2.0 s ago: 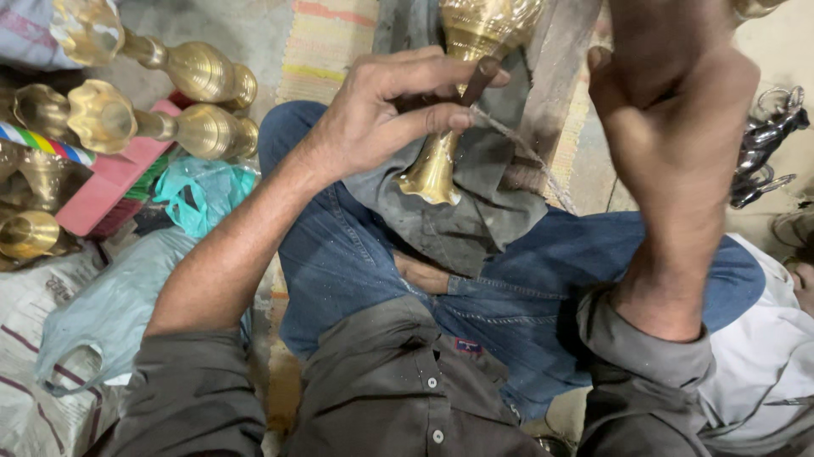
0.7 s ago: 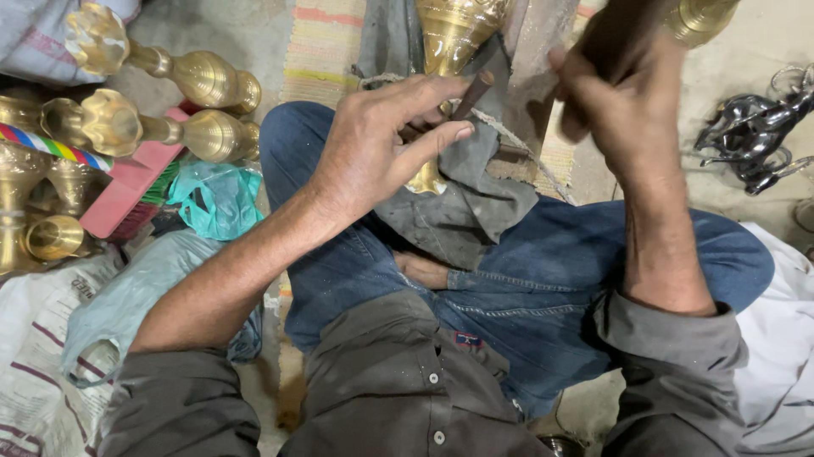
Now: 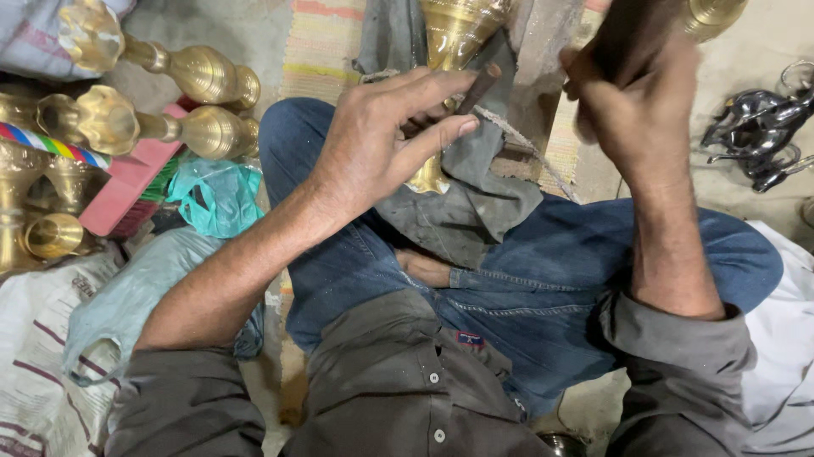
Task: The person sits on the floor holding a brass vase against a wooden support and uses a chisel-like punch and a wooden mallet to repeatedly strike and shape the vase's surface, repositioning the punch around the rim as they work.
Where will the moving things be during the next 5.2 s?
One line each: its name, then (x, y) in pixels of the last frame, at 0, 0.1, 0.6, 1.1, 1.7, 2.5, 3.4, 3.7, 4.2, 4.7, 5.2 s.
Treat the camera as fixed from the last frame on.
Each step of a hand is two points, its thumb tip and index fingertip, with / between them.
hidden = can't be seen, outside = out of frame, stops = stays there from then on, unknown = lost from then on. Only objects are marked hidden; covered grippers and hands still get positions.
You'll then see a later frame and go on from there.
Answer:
dark metal chisel punch: (474, 94) (472, 98) (479, 92) (477, 91) (472, 96) (479, 92) (478, 93) (465, 94) (454, 80) stops
wooden block mallet: (630, 41) (547, 60) (560, 49) (631, 38) (546, 58) (632, 41) (636, 38) (546, 58) (525, 3) (644, 5) (627, 13)
left hand: (469, 130)/(466, 82) (471, 131)/(470, 82) (471, 131)/(469, 86) (471, 131)/(472, 85) (471, 130)/(478, 79) (470, 129)/(481, 80) (465, 127)/(476, 78) (459, 128)/(474, 78) (448, 118)/(454, 80) stops
right hand: (573, 69)/(589, 65) (574, 74)/(593, 63) (572, 68)/(594, 57) (573, 70)/(588, 50) (575, 66)/(600, 52) (571, 72)/(590, 70) (583, 69)/(601, 57) (568, 72)/(589, 55) (564, 34)/outside (580, 34)/(603, 41) (576, 46)/(600, 37)

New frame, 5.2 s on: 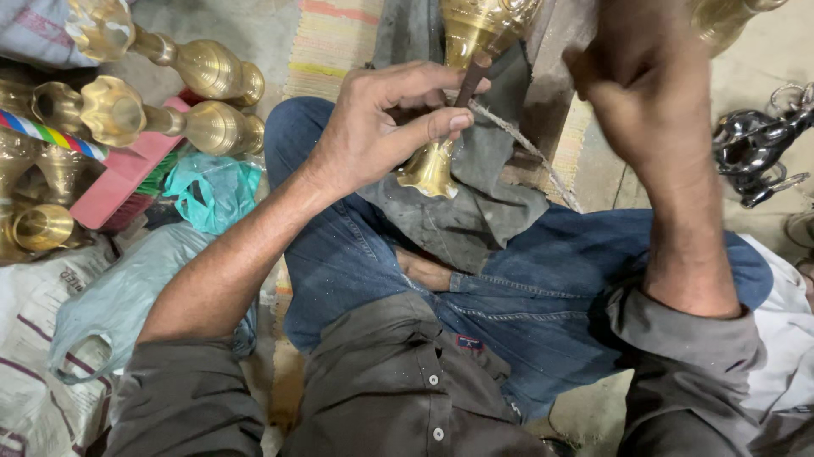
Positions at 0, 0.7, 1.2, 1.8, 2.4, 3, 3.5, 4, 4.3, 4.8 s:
dark metal chisel punch: (468, 85) (469, 85) (467, 91) (466, 88) (464, 88) (458, 94) (452, 88) stops
wooden block mallet: (636, 32) (636, 33) (556, 52) (652, 39) (562, 51) (554, 61) (557, 55) (653, 40) (655, 42) (547, 61)
left hand: (464, 122)/(471, 89) (462, 120)/(472, 86) (461, 119)/(473, 83) (459, 123)/(471, 84) (457, 120)/(472, 82) (451, 120)/(468, 83) stops
right hand: (585, 61)/(609, 53) (601, 68)/(619, 38) (597, 72)/(619, 56) (594, 73)/(627, 72) (599, 71)/(626, 66) (605, 72)/(623, 61) (597, 73)/(623, 48) (606, 78)/(631, 40) (609, 89)/(635, 66) (609, 79)/(627, 62)

